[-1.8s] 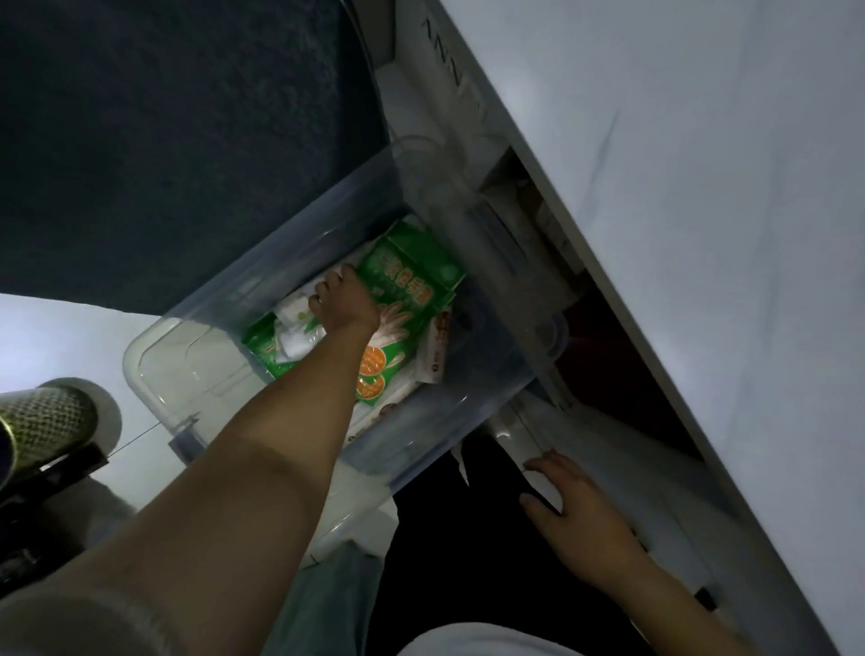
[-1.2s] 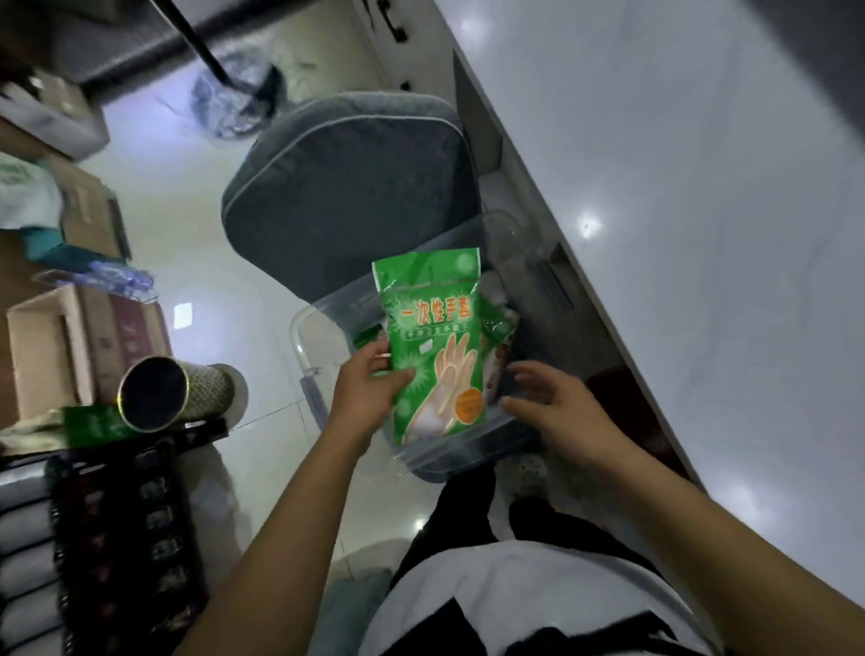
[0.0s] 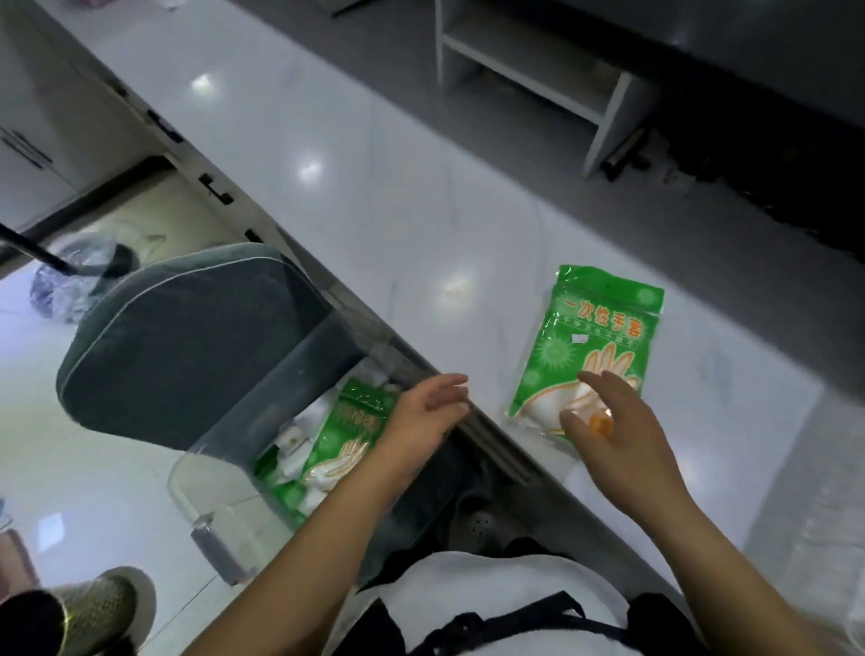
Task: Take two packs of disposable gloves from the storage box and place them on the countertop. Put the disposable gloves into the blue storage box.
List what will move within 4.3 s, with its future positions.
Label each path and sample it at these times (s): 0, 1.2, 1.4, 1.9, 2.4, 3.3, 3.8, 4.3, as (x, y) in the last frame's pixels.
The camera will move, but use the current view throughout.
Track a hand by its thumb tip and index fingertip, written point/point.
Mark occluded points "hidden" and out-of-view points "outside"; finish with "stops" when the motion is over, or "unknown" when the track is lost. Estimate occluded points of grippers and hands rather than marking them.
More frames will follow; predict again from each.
green disposable glove pack: (589, 354) (592, 385) (592, 385) (592, 385) (592, 385) hidden hidden hidden
green disposable glove pack: (347, 436) (356, 432) (341, 439) (324, 398) (574, 381) (610, 374) (708, 544) outside
left hand: (469, 410)/(474, 380) (326, 468)/(321, 464) (327, 474)/(322, 456) (290, 482)/(286, 432) (506, 419)/(511, 381) (559, 371)/(552, 353) (608, 516)/(622, 462) outside
right hand: (567, 414)/(577, 373) (398, 511)/(392, 477) (386, 509)/(387, 472) (382, 440)/(388, 399) (619, 396)/(626, 368) (637, 403)/(640, 379) (746, 592)/(749, 526) outside

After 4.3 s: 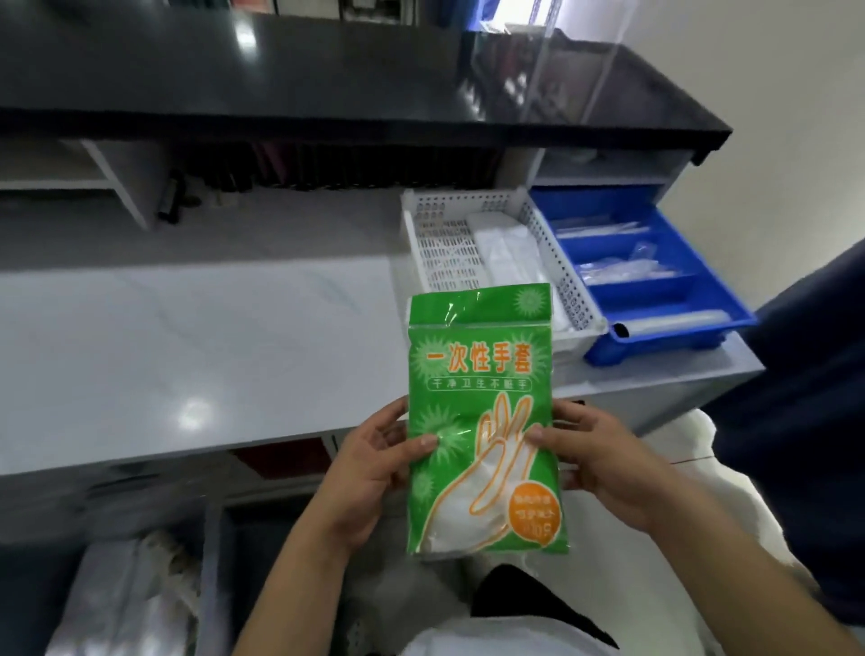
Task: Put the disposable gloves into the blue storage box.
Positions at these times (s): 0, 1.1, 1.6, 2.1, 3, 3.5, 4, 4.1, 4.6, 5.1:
green disposable glove pack: hidden hidden hidden (728, 177) (571, 196) hidden hidden hidden hidden hidden
green disposable glove pack: (484, 421) (822, 271) (781, 181) (790, 175) (612, 192) (608, 202) (615, 189) (613, 189) (613, 191) (638, 186)
left hand: (438, 444)/(435, 398) (742, 313)/(726, 281) (619, 233)/(612, 215) (590, 234)/(585, 225) (630, 244)/(604, 236) (629, 247)/(611, 225) (606, 226)/(585, 198) (603, 227)/(580, 206) (601, 232)/(572, 214) (634, 253)/(603, 219)
right hand: (523, 440)/(510, 413) (821, 286)/(835, 263) (812, 187)/(798, 181) (830, 175)/(807, 174) (638, 207)/(629, 195) (615, 186)/(590, 184) (623, 218)/(613, 197) (623, 220)/(615, 197) (617, 222)/(604, 199) (626, 237)/(614, 206)

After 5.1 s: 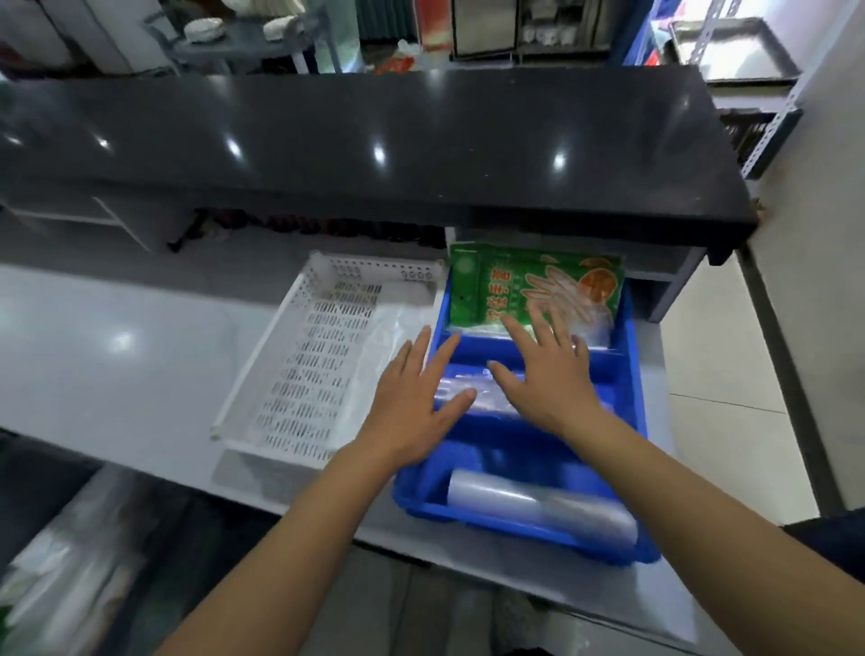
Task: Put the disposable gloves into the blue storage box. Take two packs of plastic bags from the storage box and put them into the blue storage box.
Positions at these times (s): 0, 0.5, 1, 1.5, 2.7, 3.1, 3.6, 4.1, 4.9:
bundle of white plastic bags: hidden (73, 522) (73, 522) (73, 522) (84, 507) (54, 556) outside outside outside
bundle of white plastic bags: hidden (81, 585) (81, 585) (81, 585) (81, 585) (81, 585) (90, 565) (49, 570) outside
left hand: (466, 390)/(449, 333) outside outside outside (51, 544)/(55, 515) (20, 582)/(32, 571) outside outside outside
right hand: (489, 362)/(503, 314) outside/(106, 651) outside outside (46, 627)/(69, 589) (24, 598)/(42, 572) (65, 590)/(92, 586) (39, 575)/(48, 569) outside

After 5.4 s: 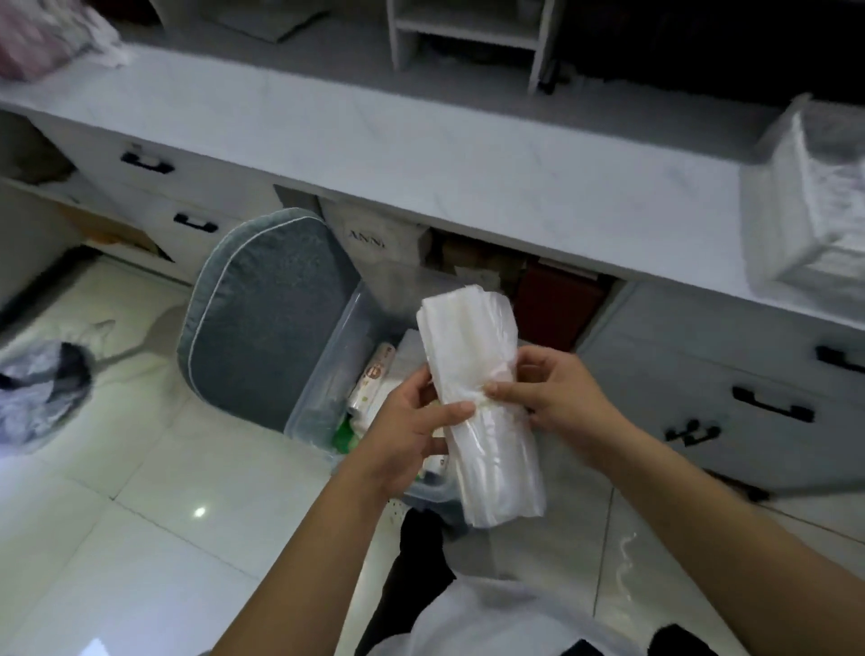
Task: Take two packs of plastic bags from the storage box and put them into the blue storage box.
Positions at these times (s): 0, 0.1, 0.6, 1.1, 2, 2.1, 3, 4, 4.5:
bundle of white plastic bags: (435, 365) (500, 388) hidden hidden hidden hidden hidden hidden hidden
bundle of white plastic bags: (484, 406) (537, 431) outside outside outside outside outside outside outside
left hand: (473, 407)/(463, 362) (534, 437)/(524, 387) outside outside outside outside outside outside outside
right hand: (481, 389)/(488, 371) (550, 415)/(577, 384) outside outside outside outside outside outside outside

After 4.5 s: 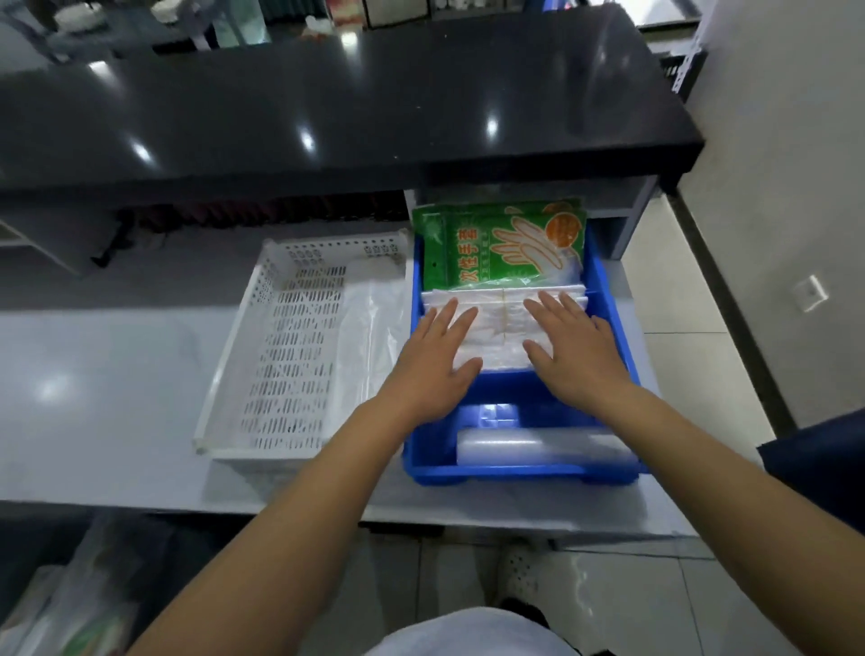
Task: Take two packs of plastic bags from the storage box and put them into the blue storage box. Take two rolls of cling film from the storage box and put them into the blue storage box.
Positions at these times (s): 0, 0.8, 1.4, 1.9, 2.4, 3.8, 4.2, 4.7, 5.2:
cling film roll with printed label: (17, 622) (17, 622) (17, 622) (17, 622) (25, 607) outside outside outside outside
cling film roll with printed label: hidden (94, 565) (94, 565) (94, 565) (94, 565) (83, 569) (126, 558) outside outside
left hand: (478, 356)/(472, 303) outside outside outside outside outside outside outside outside
right hand: (527, 338)/(528, 296) outside outside outside/(24, 641) outside/(44, 641) (54, 579)/(83, 563) (95, 585)/(130, 552) outside outside

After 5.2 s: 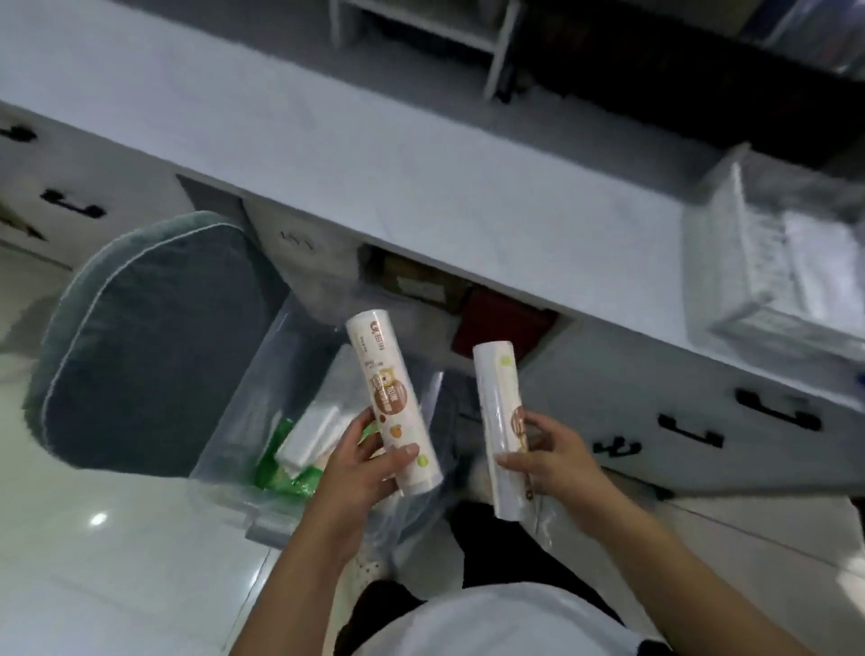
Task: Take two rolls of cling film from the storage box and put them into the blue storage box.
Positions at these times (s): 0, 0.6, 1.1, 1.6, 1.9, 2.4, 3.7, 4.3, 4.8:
cling film roll with printed label: (393, 402) (821, 439) outside outside outside outside outside outside outside
cling film roll with printed label: (504, 430) outside outside outside outside outside outside outside hidden
left hand: (414, 455)/(390, 407) (817, 507)/(766, 434) outside outside outside outside outside outside outside
right hand: (491, 459)/(501, 418) outside outside outside outside outside outside outside outside

